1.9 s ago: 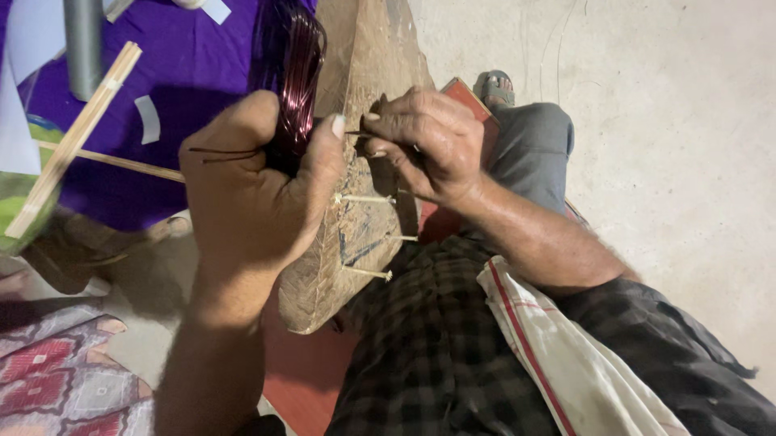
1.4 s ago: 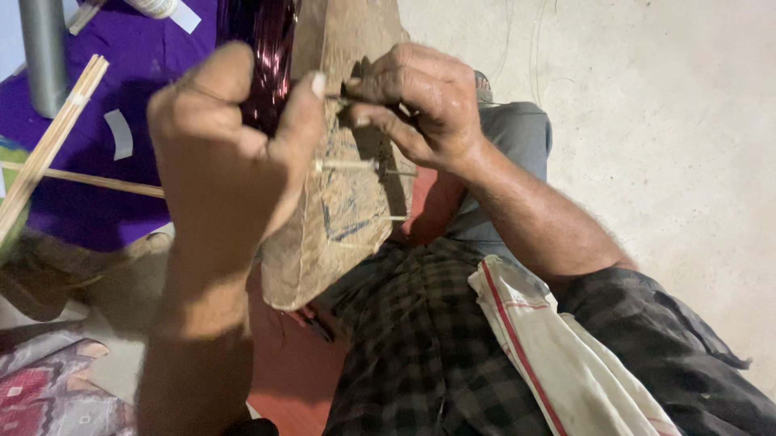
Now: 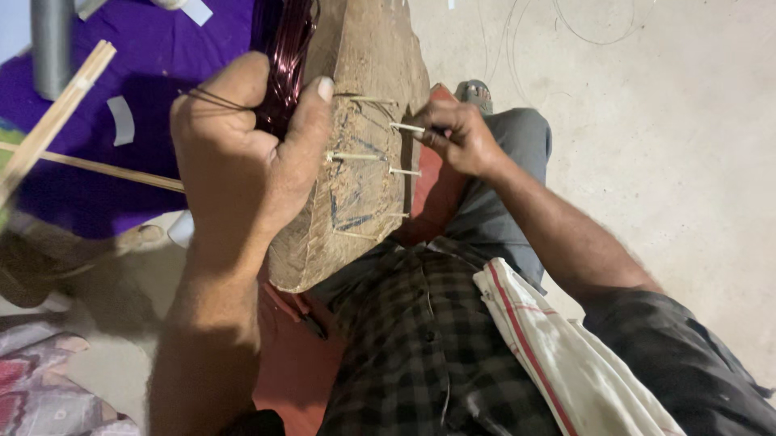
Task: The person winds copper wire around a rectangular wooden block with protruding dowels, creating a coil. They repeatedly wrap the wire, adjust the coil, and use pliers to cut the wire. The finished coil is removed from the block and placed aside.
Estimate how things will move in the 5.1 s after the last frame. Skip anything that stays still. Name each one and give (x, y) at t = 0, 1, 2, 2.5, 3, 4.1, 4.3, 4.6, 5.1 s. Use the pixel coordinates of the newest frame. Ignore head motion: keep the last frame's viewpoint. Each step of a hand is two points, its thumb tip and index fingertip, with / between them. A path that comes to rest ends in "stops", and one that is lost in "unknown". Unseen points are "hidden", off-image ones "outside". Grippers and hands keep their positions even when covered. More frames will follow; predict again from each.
wooden block with nails: (358, 127) (362, 144) (364, 134) (364, 134) (363, 141) (359, 101) (366, 117) (355, 119) (364, 111)
bundle of copper wire coils: (285, 61) (289, 68) (288, 59) (287, 57) (296, 67) (289, 45) (282, 42) (258, 52) (287, 40)
copper wire coil: (376, 107) (376, 148) (372, 146) (371, 147) (379, 149) (370, 126) (363, 158) (345, 165) (375, 154)
left hand: (317, 88)/(290, 136) (333, 80)/(307, 121) (325, 76)/(306, 123) (330, 65)/(306, 112) (343, 75)/(315, 121) (335, 72)/(310, 106) (325, 82)/(302, 110) (301, 79)/(282, 117) (334, 76)/(308, 110)
right hand: (422, 137)/(415, 134) (427, 113)/(436, 124) (417, 269)/(415, 264) (426, 159)/(420, 162) (415, 37)/(440, 45) (387, 209)/(389, 206) (419, 101)/(420, 108) (401, 280)/(397, 274) (420, 131)/(421, 131)

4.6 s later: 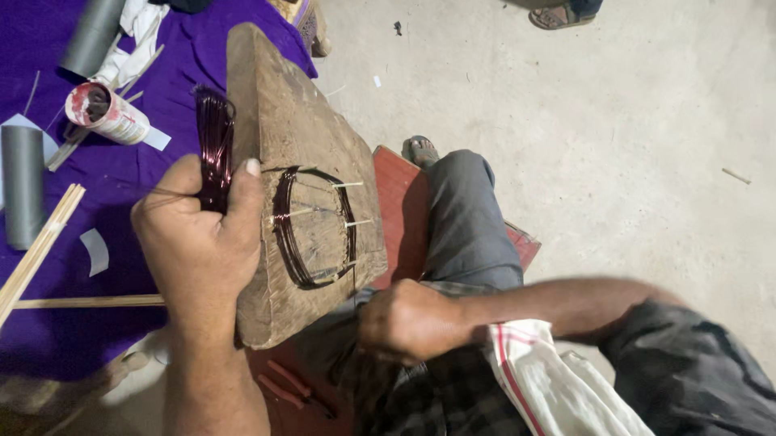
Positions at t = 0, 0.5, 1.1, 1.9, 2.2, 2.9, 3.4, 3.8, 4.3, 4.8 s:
wooden block with nails: (303, 182) (306, 173) (313, 186) (310, 178) (312, 179) (307, 178) (309, 183) (321, 183) (312, 190) (318, 184)
bundle of copper wire coils: (215, 148) (234, 134) (239, 145) (236, 132) (246, 139) (248, 138) (238, 140) (251, 139) (257, 140) (244, 139)
copper wire coil: (314, 226) (339, 212) (331, 221) (335, 210) (333, 207) (327, 200) (337, 209) (346, 207) (350, 239) (338, 208)
left hand: (253, 160)/(242, 193) (276, 152)/(261, 182) (279, 157)/(262, 184) (275, 151)/(268, 175) (288, 152)/(274, 179) (287, 150)/(274, 176) (275, 148)/(271, 180) (287, 147)/(280, 176) (291, 152)/(282, 176) (278, 147)/(265, 180)
right hand: (387, 322)/(382, 316) (374, 185)/(376, 184) (344, 139)/(372, 140) (379, 221)/(388, 223) (384, 259)/(381, 253) (380, 212)/(373, 202) (395, 291)/(405, 291) (356, 133)/(377, 140) (361, 198)/(362, 186) (397, 285)/(400, 288)

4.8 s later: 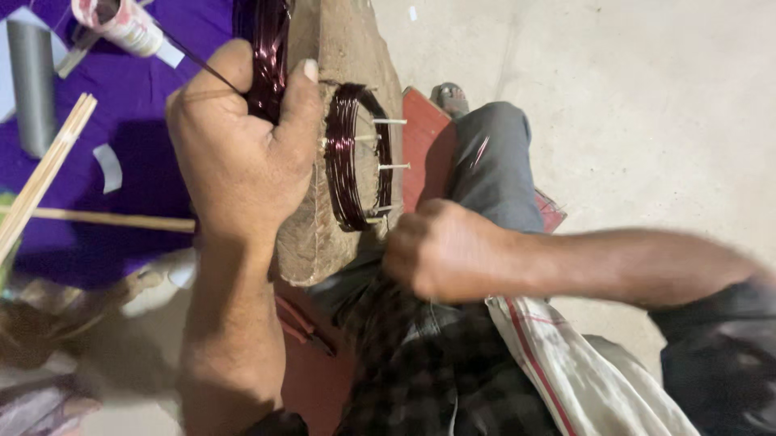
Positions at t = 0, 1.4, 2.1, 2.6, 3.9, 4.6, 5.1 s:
wooden block with nails: (346, 124) (347, 124) (344, 117) (344, 105) (344, 122) (342, 132) (345, 132)
bundle of copper wire coils: (263, 58) (273, 54) (271, 52) (275, 39) (270, 61) (272, 76) (273, 73)
left hand: (303, 73)/(285, 112) (311, 66)/(300, 105) (310, 67)/(292, 104) (322, 65)/(300, 99) (311, 64)/(289, 105) (310, 68)/(289, 124) (307, 79)/(300, 106)
right hand: (414, 246)/(417, 249) (415, 273)/(421, 267) (407, 267)/(412, 265) (402, 148)/(412, 161) (413, 189)/(406, 190) (408, 248)/(409, 247) (378, 44)/(395, 40)

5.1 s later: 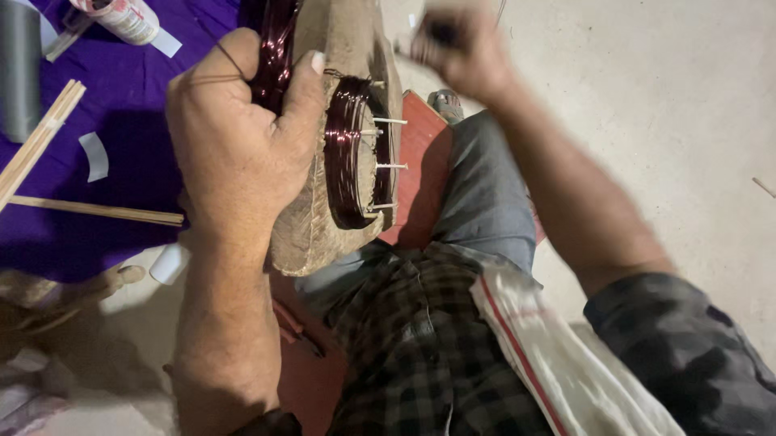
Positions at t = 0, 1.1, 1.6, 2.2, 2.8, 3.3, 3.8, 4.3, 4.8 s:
wooden block with nails: (342, 115) (337, 103) (328, 137) (324, 135) (327, 131) (329, 131) (319, 139) (324, 144) (325, 142)
bundle of copper wire coils: (274, 51) (274, 29) (250, 102) (238, 110) (250, 119) (254, 119) (228, 103) (236, 111) (244, 110)
copper wire coil: (358, 151) (355, 149) (354, 173) (332, 182) (332, 186) (357, 161) (333, 161) (351, 172) (356, 162)
left hand: (307, 60)/(299, 86) (310, 57)/(275, 96) (300, 183)/(253, 136) (292, 205)/(269, 159) (341, 205)/(304, 151) (339, 193)/(309, 145) (318, 187)/(281, 142) (324, 195)/(284, 140) (330, 193)/(299, 137)
right hand: (378, 38)/(394, 36) (378, 261)/(395, 250) (365, 76)/(380, 75) (387, 106)/(397, 122) (387, 113)/(394, 121) (402, 228)/(400, 192) (366, 234)/(363, 197) (389, 232)/(386, 211) (403, 146)/(417, 78)

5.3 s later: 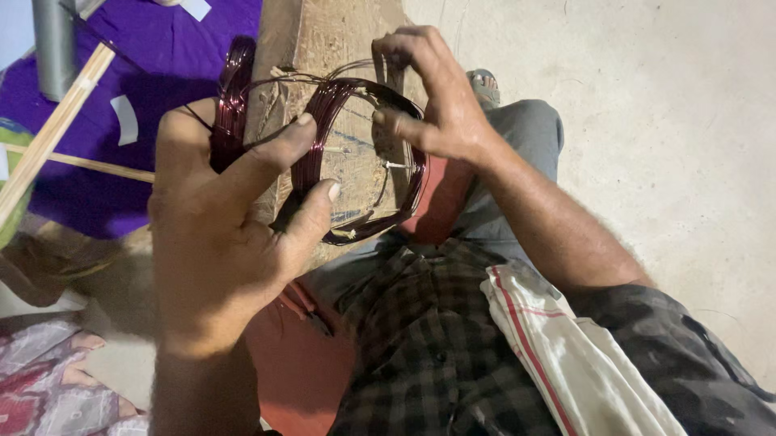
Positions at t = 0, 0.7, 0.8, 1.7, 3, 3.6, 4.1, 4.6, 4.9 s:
wooden block with nails: (339, 115) (332, 110) (325, 115) (337, 152) stops
bundle of copper wire coils: (232, 103) (229, 95) (209, 94) (213, 173) hidden (290, 115) (270, 112) (201, 158) (156, 189)
copper wire coil: (359, 160) (381, 182) (368, 182) (304, 208) hidden (361, 178) (323, 148) (240, 167) (182, 181)
left hand: (329, 196)/(304, 133) (311, 184)/(282, 117) (293, 174)/(264, 111) (241, 195)/(232, 169) (247, 161)/(249, 162) (277, 158)/(297, 167) (274, 142)/(281, 154) unknown
right hand: (387, 113)/(389, 42) (317, 135)/(312, 97) (289, 130)/(291, 94) (235, 172)/(228, 151) (204, 184)/(183, 161) (309, 136)/(306, 104) (388, 248)/(398, 228) (348, 302)/(338, 297) (326, 305)/(316, 297)

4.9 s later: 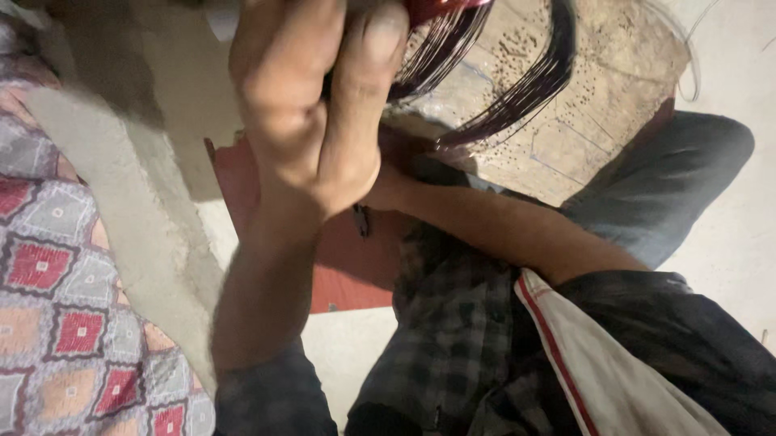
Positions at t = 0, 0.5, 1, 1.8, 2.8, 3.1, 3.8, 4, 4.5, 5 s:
bundle of copper wire coils: (436, 48) outside outside (605, 16) (604, 45) (594, 72) (653, 108) (626, 123) (601, 96) (620, 98)
copper wire coil: (497, 73) (493, 29) (569, 69) (597, 117) (607, 135) (609, 165) (644, 194) (626, 212) (607, 200) (625, 189)
red-handled pliers: (359, 212) (346, 239) (695, 180) (735, 141) (676, 163) hidden hidden hidden hidden hidden
left hand: (382, 27)/(387, 35) outside outside/(477, 8) (585, 71)/(543, 69) (583, 82)/(533, 94) (561, 109)/(538, 124) (641, 169)/(598, 172) (606, 174)/(564, 184) (555, 124)/(543, 146) (591, 136)/(572, 151)
right hand: (349, 205)/(342, 190) (369, 241)/(368, 220) (586, 234)/(559, 176) (601, 184)/(551, 165) (583, 187)/(599, 178) (577, 276)/(587, 259) (635, 189)/(681, 141) (621, 198)/(646, 159) (634, 169)/(666, 140) (678, 182)/(715, 143)

